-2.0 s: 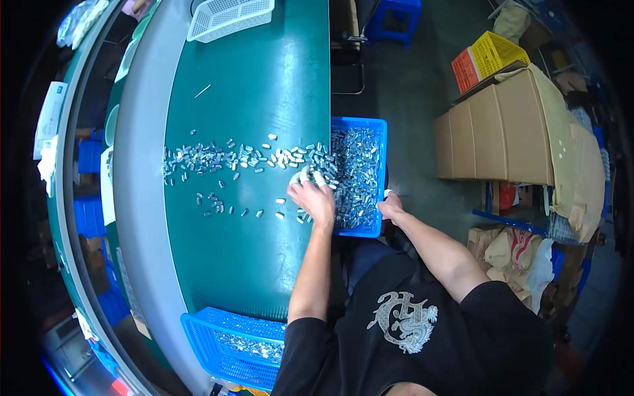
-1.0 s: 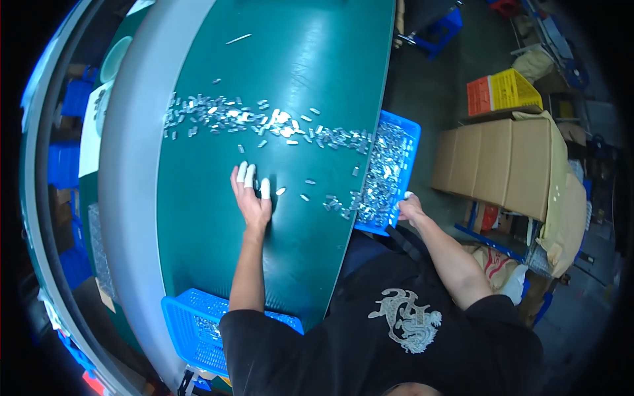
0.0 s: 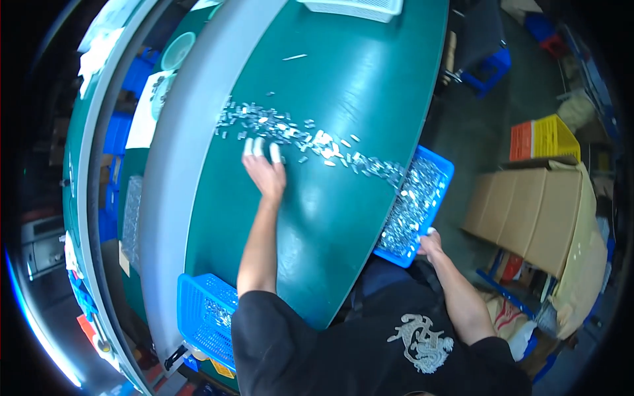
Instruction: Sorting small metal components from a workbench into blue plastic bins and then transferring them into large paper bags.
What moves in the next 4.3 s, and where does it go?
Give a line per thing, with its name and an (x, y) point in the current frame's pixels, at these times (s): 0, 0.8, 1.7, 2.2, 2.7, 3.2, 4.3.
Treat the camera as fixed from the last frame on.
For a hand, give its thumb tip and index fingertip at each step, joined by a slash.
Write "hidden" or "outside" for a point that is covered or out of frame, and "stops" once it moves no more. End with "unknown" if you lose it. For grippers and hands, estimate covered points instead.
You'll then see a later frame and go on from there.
small blue plastic bin: (412, 206) (425, 213) (420, 210) (406, 206) (410, 204) (415, 210) (415, 213)
pile of small metal components: (307, 141) (285, 135) (312, 143) (349, 157) (347, 143) (333, 141) (330, 146)
left hand: (274, 147)/(260, 141) (240, 114)/(227, 113) (284, 126)/(271, 121) (360, 185)/(341, 175) (378, 193)/(359, 177) (285, 163)/(277, 151) (271, 102)/(262, 94)

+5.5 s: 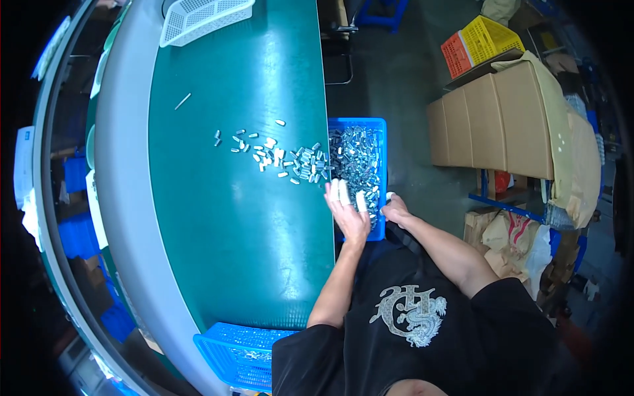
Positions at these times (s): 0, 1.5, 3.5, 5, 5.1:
small blue plastic bin: (357, 176) (353, 182) (357, 183) (379, 186) (387, 189)
left hand: (357, 194)/(342, 182) (272, 150)/(256, 137) (333, 239)/(338, 236) (369, 230)/(381, 221) (376, 234)/(388, 224)
right hand: (384, 210)/(388, 200) (364, 207)/(368, 201) (378, 209)/(381, 204) (338, 106)/(343, 111) (345, 105)/(344, 112)

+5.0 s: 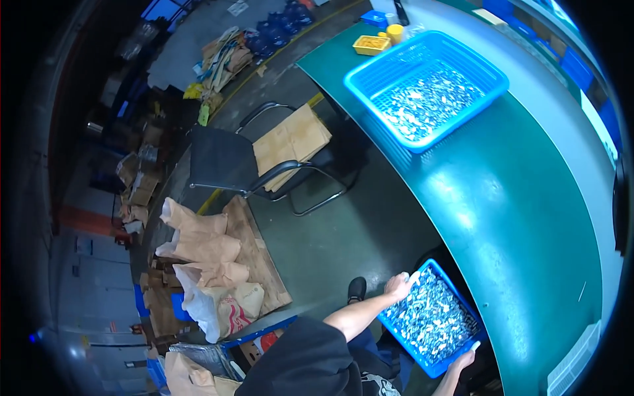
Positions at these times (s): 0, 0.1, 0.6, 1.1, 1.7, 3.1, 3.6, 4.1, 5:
small blue plastic bin: (431, 318) (425, 322) (378, 301) (326, 260) (465, 257) (469, 177) stops
left hand: (418, 274)/(406, 284) (411, 276)/(399, 286) (360, 258)/(360, 260) (294, 221)/(303, 229) (420, 199)/(422, 212) (306, 245)/(309, 250) (263, 246)/(269, 249) (203, 197)/(209, 198) (225, 171)/(226, 168)
right hand: (474, 346)/(468, 343) (471, 352)/(468, 345) (445, 334)/(437, 330) (431, 273)/(426, 278) (515, 304)/(511, 299) (308, 173)/(311, 168) (248, 186)/(257, 191) (248, 179)/(238, 188) (277, 221)/(278, 224)

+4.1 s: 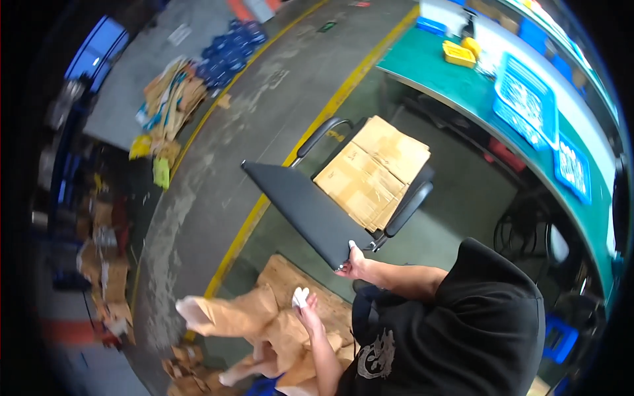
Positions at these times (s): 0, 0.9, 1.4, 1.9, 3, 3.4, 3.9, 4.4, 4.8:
black armchair with cardboard on the seat: (347, 193) (383, 211) (396, 196) (405, 174) (420, 152) (420, 142) (417, 144) (425, 145) (404, 137)
left hand: (298, 294)/(299, 290) (333, 241)/(321, 235) (363, 225)/(357, 236) (364, 167)/(340, 171) (386, 133)/(370, 140) (386, 115)/(370, 122) (394, 111)/(385, 120) (404, 125)/(388, 131) (400, 124)/(379, 131)
right hand: (348, 239)/(333, 255) (436, 267)/(433, 271) (465, 243)/(464, 248) (457, 216)/(455, 223) (475, 190)/(473, 194) (481, 165)/(478, 168) (485, 165)/(482, 169) (481, 183)/(478, 188) (474, 162)/(464, 159)

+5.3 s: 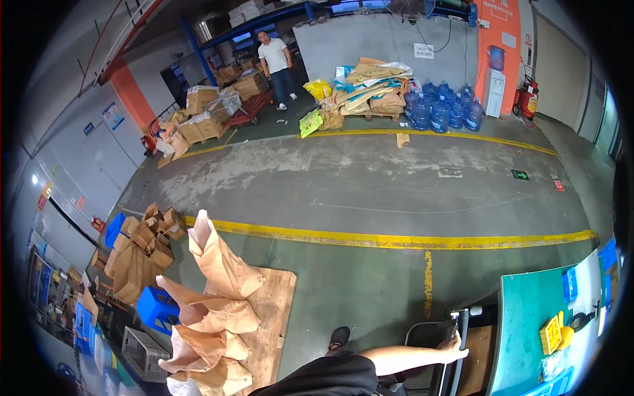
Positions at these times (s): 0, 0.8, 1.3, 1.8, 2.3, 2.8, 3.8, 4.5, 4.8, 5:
left hand: (467, 349)/(453, 328) (433, 355)/(427, 345) (322, 386)/(318, 381) outside outside/(318, 395) outside outside outside stops

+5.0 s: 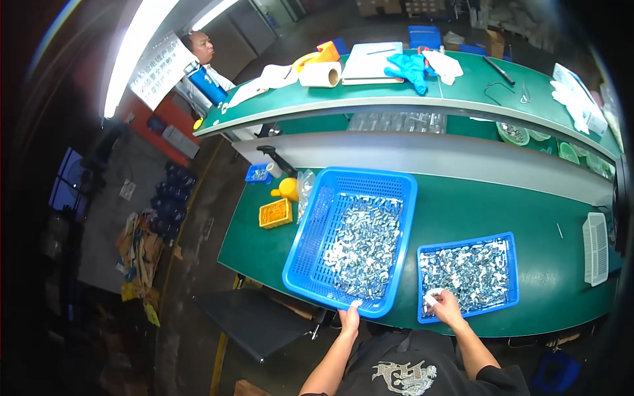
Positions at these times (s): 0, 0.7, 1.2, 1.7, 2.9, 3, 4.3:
left hand: (360, 303)/(352, 294) (361, 301)/(352, 292) (359, 300)/(351, 292) (358, 300)/(353, 294) (364, 298)/(356, 291) (363, 300)/(355, 293) (363, 287)/(360, 284)
right hand: (427, 299)/(428, 296) (424, 306)/(425, 305) (426, 304)/(428, 305) (439, 305)/(438, 306) (490, 312)/(486, 324) (487, 312)/(484, 322) (459, 297)/(453, 301)

